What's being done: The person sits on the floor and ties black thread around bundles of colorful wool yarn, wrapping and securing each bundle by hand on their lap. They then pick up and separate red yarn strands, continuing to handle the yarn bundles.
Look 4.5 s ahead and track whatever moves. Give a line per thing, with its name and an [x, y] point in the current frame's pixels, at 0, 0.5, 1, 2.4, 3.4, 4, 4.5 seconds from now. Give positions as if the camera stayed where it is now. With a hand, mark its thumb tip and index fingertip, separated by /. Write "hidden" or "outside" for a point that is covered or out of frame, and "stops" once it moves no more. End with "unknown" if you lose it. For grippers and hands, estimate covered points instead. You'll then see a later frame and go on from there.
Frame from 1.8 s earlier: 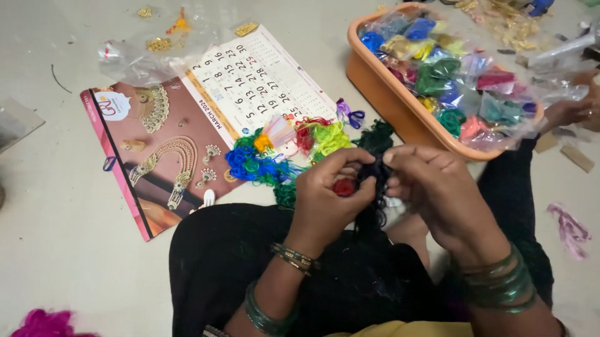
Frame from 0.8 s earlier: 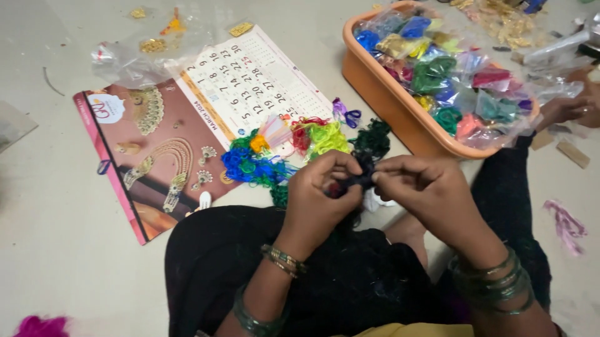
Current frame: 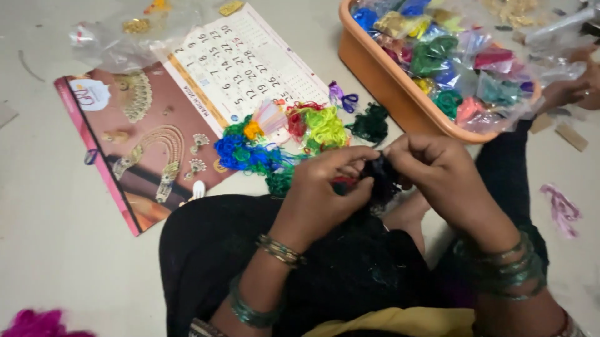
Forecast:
black thread bundle: [380, 180] [368, 174] [367, 177] [390, 183] [377, 181] [374, 180] [361, 181]
left hand: [370, 180]/[373, 153] [361, 163]/[355, 149] [353, 161]/[358, 150] [376, 175]/[375, 171] [361, 162]/[365, 152] [361, 163]/[371, 155] [358, 155]/[361, 147]
right hand: [394, 153]/[393, 169] [383, 167]/[380, 152] [387, 159]/[381, 156] [400, 175]/[392, 172] [398, 155]/[382, 162] [396, 157]/[390, 158] [376, 165]/[381, 141]

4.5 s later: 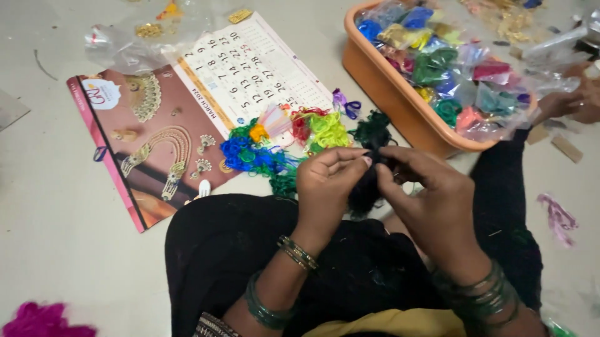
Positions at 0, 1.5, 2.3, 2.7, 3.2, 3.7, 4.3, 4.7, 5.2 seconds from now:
black thread bundle: [367, 185] [371, 186] [364, 183] [370, 187] [351, 178] [362, 194] [366, 186] [346, 175] [352, 181]
left hand: [364, 160]/[367, 153] [358, 157]/[363, 160] [340, 154]/[353, 153] [352, 157]/[360, 165] [327, 146]/[346, 153] [350, 197]/[360, 187] [354, 172]/[362, 168] [322, 138]/[333, 144] [320, 140]/[332, 151]
right hand: [382, 170]/[388, 147] [379, 179]/[378, 150] [381, 178]/[384, 160] [386, 182]/[376, 175] [370, 180]/[359, 156] [377, 195]/[362, 169] [382, 177]/[377, 164] [363, 192]/[356, 180] [397, 181]/[360, 165]

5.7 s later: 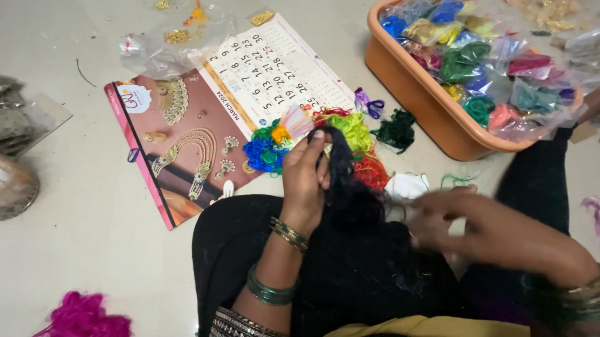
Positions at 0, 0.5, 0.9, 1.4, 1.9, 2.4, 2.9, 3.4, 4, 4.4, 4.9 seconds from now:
black thread bundle: [347, 180] [377, 179] [377, 181] [374, 174] [362, 169] [364, 175] [335, 162] [337, 154] [343, 150] [334, 139] [333, 142]
left hand: [318, 134]/[331, 143] [364, 163]/[379, 166] [340, 141]/[356, 155] [327, 136]/[342, 147] [324, 141]/[335, 156] [347, 150]/[366, 160] [298, 137]/[312, 140] [296, 140]/[309, 139] [307, 138]/[318, 140] [306, 137]/[320, 125] [325, 142]/[339, 136]
right hand: [417, 233]/[407, 219] [397, 167]/[379, 169] [405, 189]/[395, 176] [410, 174]/[401, 185] [452, 153]/[435, 149] [350, 193]/[354, 170] [406, 186]/[385, 191] [429, 182]/[403, 145] [459, 157]/[440, 161] [440, 177]/[428, 176] [424, 200]/[418, 184]

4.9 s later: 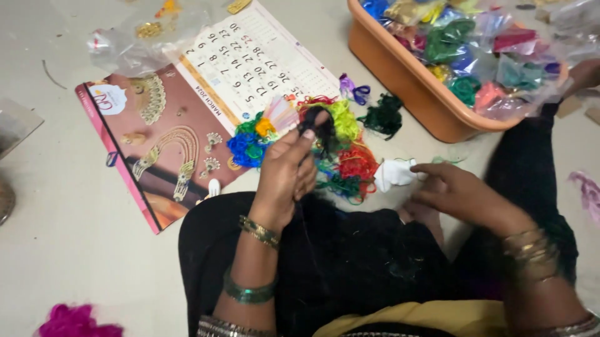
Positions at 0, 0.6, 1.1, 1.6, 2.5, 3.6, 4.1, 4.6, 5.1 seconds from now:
black thread bundle: [319, 133] [332, 143] [323, 135] [301, 150] [294, 152] [322, 163] [362, 144] [389, 161] [411, 149]
left hand: [310, 133]/[325, 126] [310, 132]/[330, 121] [289, 128]/[307, 117] [271, 130]/[283, 115] [271, 132]/[281, 118] [297, 129]/[308, 113] [299, 136]/[310, 155] [392, 186]/[384, 125] [332, 168]/[339, 183]
right hand: [416, 187]/[411, 171] [413, 173]/[397, 172] [409, 177]/[405, 182] [391, 196]/[371, 200] [417, 205]/[400, 210] [342, 196]/[338, 181] [412, 151]/[401, 136] [383, 155]/[375, 154] [491, 155]/[478, 152]

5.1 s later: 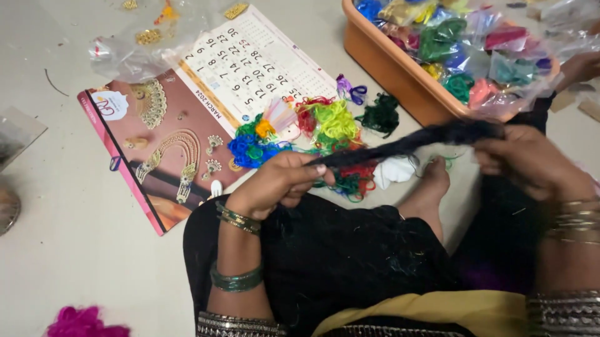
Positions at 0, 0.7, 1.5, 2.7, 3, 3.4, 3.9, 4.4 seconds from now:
black thread bundle: [398, 147] [370, 167] [401, 168] [380, 148] [370, 152] [387, 153] [338, 186] [355, 166]
left hand: [320, 168]/[328, 183] [339, 188]/[353, 191] [379, 190]/[391, 194] [321, 154]/[325, 151] [306, 132]/[311, 136] [333, 173]/[336, 165] [344, 170]/[352, 170] [351, 174]/[357, 174]
right hand: [478, 151]/[466, 148] [409, 170]/[397, 171] [432, 160]/[435, 167] [427, 152]/[415, 149] [433, 172]/[414, 157] [445, 161]/[433, 142] [369, 184]/[358, 150] [372, 161]/[363, 154]

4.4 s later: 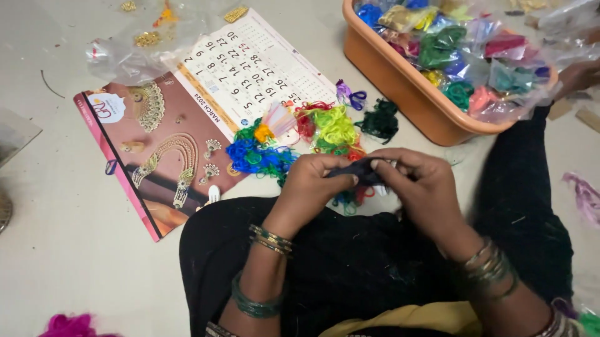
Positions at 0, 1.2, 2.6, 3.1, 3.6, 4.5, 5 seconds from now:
black thread bundle: [361, 173] [353, 190] [381, 159] [392, 161] [357, 169] [362, 204] [385, 188]
left hand: [357, 181]/[363, 181] [359, 182]/[349, 196] [325, 182]/[323, 193] [280, 157]/[280, 160] [334, 134]/[359, 139] [368, 199]/[367, 212] [359, 194]/[357, 206]
right hand: [379, 169]/[369, 161] [343, 209]/[341, 171] [419, 154]/[410, 156] [413, 151]/[409, 149] [370, 167]/[370, 166] [390, 225]/[372, 157] [421, 205]/[406, 201]

